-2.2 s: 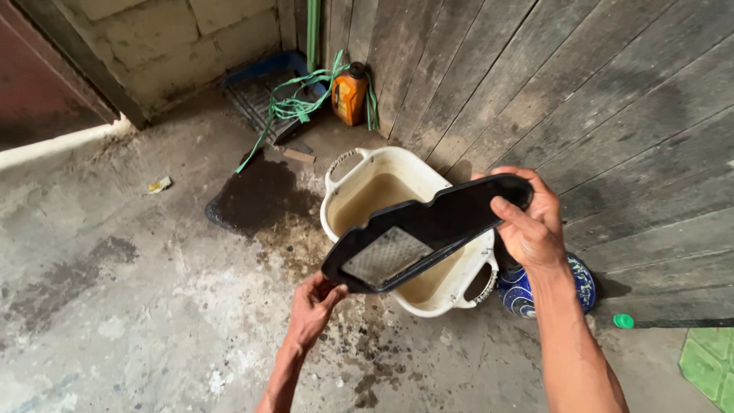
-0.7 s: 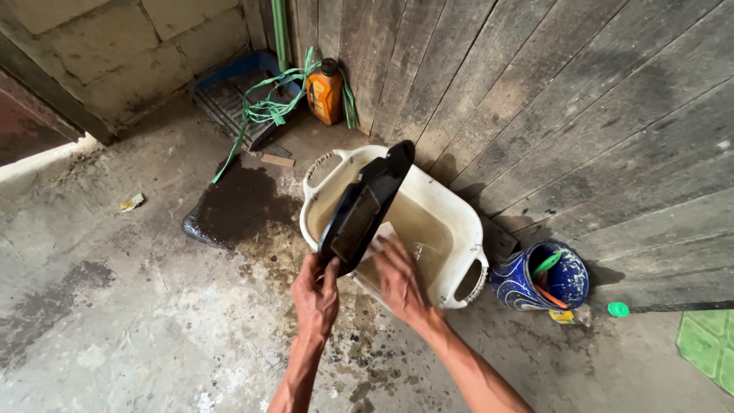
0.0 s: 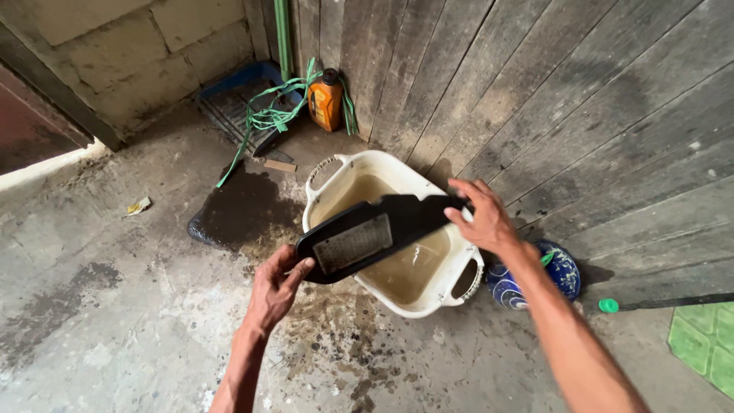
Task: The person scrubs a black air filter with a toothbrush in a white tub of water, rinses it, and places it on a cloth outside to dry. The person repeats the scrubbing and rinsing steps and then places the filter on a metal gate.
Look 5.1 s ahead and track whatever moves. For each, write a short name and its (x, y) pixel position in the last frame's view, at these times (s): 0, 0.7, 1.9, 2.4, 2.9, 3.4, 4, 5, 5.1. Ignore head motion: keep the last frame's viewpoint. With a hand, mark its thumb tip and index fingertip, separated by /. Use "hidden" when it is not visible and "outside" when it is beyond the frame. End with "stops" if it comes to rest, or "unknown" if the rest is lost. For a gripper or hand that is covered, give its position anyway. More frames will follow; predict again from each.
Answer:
black air filter with green pleats: (378, 233) (387, 232) (367, 243) (357, 250) (355, 251) (353, 254) (387, 217) (378, 286) (379, 285)
left hand: (311, 260)/(308, 266) (302, 265)/(296, 250) (306, 272)/(279, 252) (291, 265)/(273, 251) (291, 268)/(273, 253) (292, 268)/(269, 255) (279, 254)/(291, 248) (240, 250)/(272, 224) (241, 251)/(274, 226)
right hand: (450, 212)/(454, 183) (458, 224)/(460, 218) (444, 244)/(451, 233) (438, 255)/(445, 243) (436, 256)/(442, 246) (432, 256)/(439, 246) (469, 228)/(474, 220) (469, 306)/(462, 305) (471, 302)/(463, 301)

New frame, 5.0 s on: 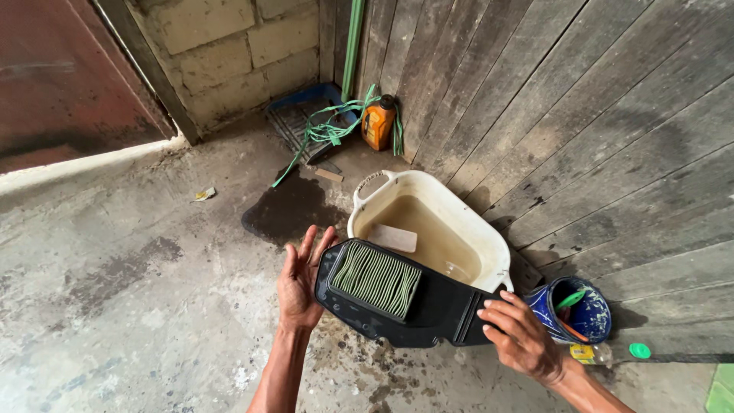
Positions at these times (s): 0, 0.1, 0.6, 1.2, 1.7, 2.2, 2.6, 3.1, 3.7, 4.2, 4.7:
black air filter with green pleats: (407, 297) (408, 297) (481, 234) (497, 242) (482, 224) (463, 214) (423, 225) (574, 297) hidden hidden hidden
left hand: (287, 244)/(316, 227) (288, 246)/(318, 228) (354, 242)/(365, 237) (410, 293)/(409, 298) (374, 228)/(375, 257) (357, 208)/(366, 202) (277, 213)/(292, 224) (337, 239)/(354, 227) unknown
right hand: (494, 332)/(487, 328) (496, 328)/(489, 324) (558, 284)/(565, 276) (583, 300)/(585, 292) (565, 274)/(565, 266) (551, 256)/(554, 250) (531, 261)/(528, 252) outside unknown

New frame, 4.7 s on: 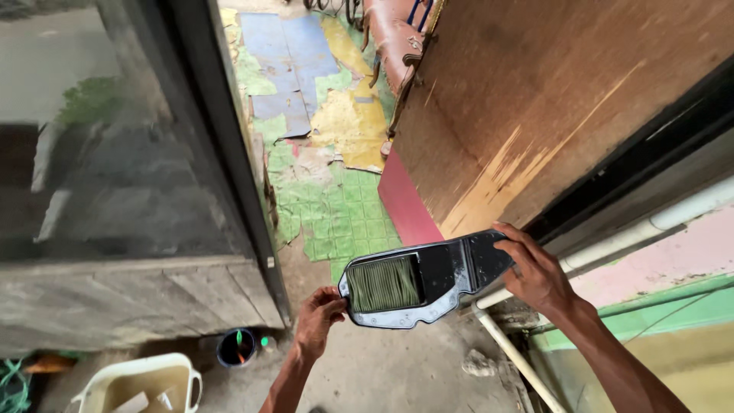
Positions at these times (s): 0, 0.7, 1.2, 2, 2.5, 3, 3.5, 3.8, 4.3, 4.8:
black air filter with green pleats: (422, 279) (384, 228) (365, 157) (299, 58) (270, 1) outside outside outside outside outside
left hand: (340, 300)/(339, 296) (307, 210)/(312, 224) (285, 177)/(294, 186) (240, 106)/(257, 110) (246, 38)/(250, 51) outside/(270, 12) outside outside outside outside
right hand: (511, 266)/(499, 245) (436, 248)/(431, 239) (389, 159)/(392, 171) (325, 56)/(325, 68) (293, 2)/(294, 13) outside outside outside outside outside

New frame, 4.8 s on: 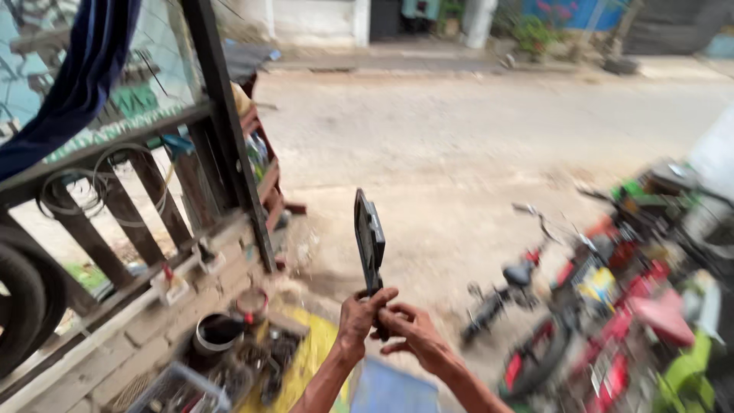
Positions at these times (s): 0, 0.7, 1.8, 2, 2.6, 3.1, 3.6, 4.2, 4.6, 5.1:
black air filter with green pleats: (370, 252) (340, 135) (258, 60) (244, 53) (206, 61) (193, 66) (181, 71) (180, 83) (183, 99) (182, 96)
left hand: (390, 290)/(386, 296) (352, 157)/(349, 167) (274, 74)/(273, 87) (257, 67)/(256, 81) (214, 74)/(218, 89) (196, 79)/(198, 91) (176, 73)/(183, 87) (164, 81)/(161, 99) (168, 97)/(153, 109) (168, 100)/(152, 105)
right hand: (385, 310)/(377, 314) (348, 169)/(345, 178) (276, 88)/(273, 95) (259, 82)/(257, 88) (217, 86)/(217, 91) (207, 86)/(202, 93) (221, 99)/(218, 106) (239, 110)/(238, 117) (242, 113)/(241, 120) (242, 106)/(242, 114)

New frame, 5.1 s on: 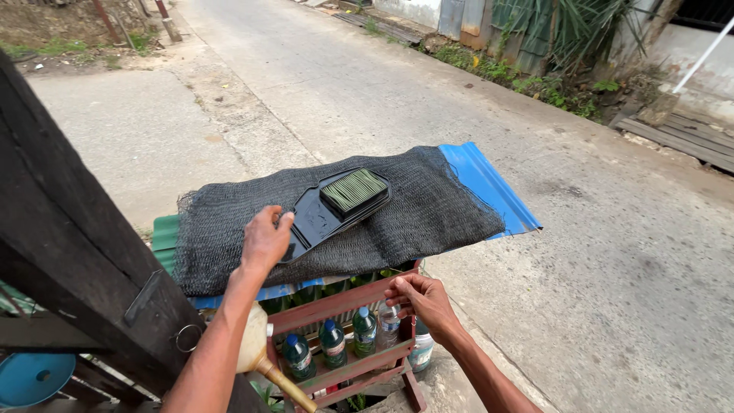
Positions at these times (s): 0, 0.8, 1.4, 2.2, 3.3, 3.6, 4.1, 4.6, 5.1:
black air filter with green pleats: (329, 211) (331, 208) (343, 208) (372, 265) outside outside outside hidden hidden
left hand: (291, 214)/(277, 207) (320, 255)/(287, 204) (317, 242)/(288, 227) (327, 333)/(297, 310) outside outside outside unknown
right hand: (399, 280)/(391, 287) (401, 286)/(395, 292) (392, 266)/(384, 267) (448, 232)/(429, 250) outside outside outside outside outside

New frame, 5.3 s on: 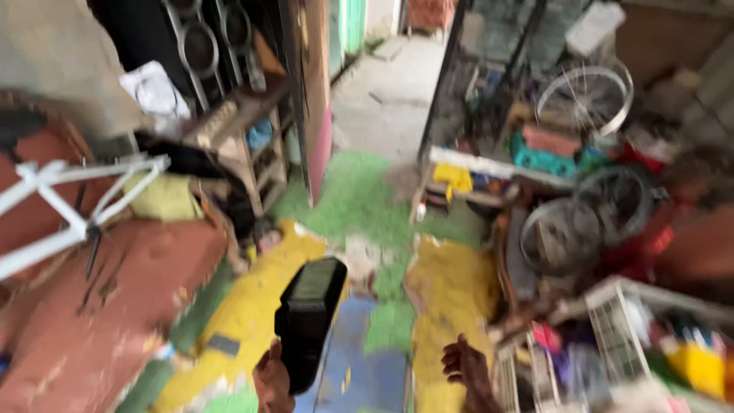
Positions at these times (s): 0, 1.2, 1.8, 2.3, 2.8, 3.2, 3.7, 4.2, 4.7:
black air filter with green pleats: (307, 321) (351, 140) (368, 109) (383, 75) (407, 65) (441, 65) (465, 76) (476, 95) (482, 119)
left hand: (274, 343)/(281, 345) (328, 141)/(336, 151) (348, 108)/(354, 115) (372, 75)/(370, 84) (398, 63)/(395, 70) (431, 62)/(424, 64) (459, 72)/(454, 72) (471, 90)/(468, 89) (479, 113)/(478, 112)

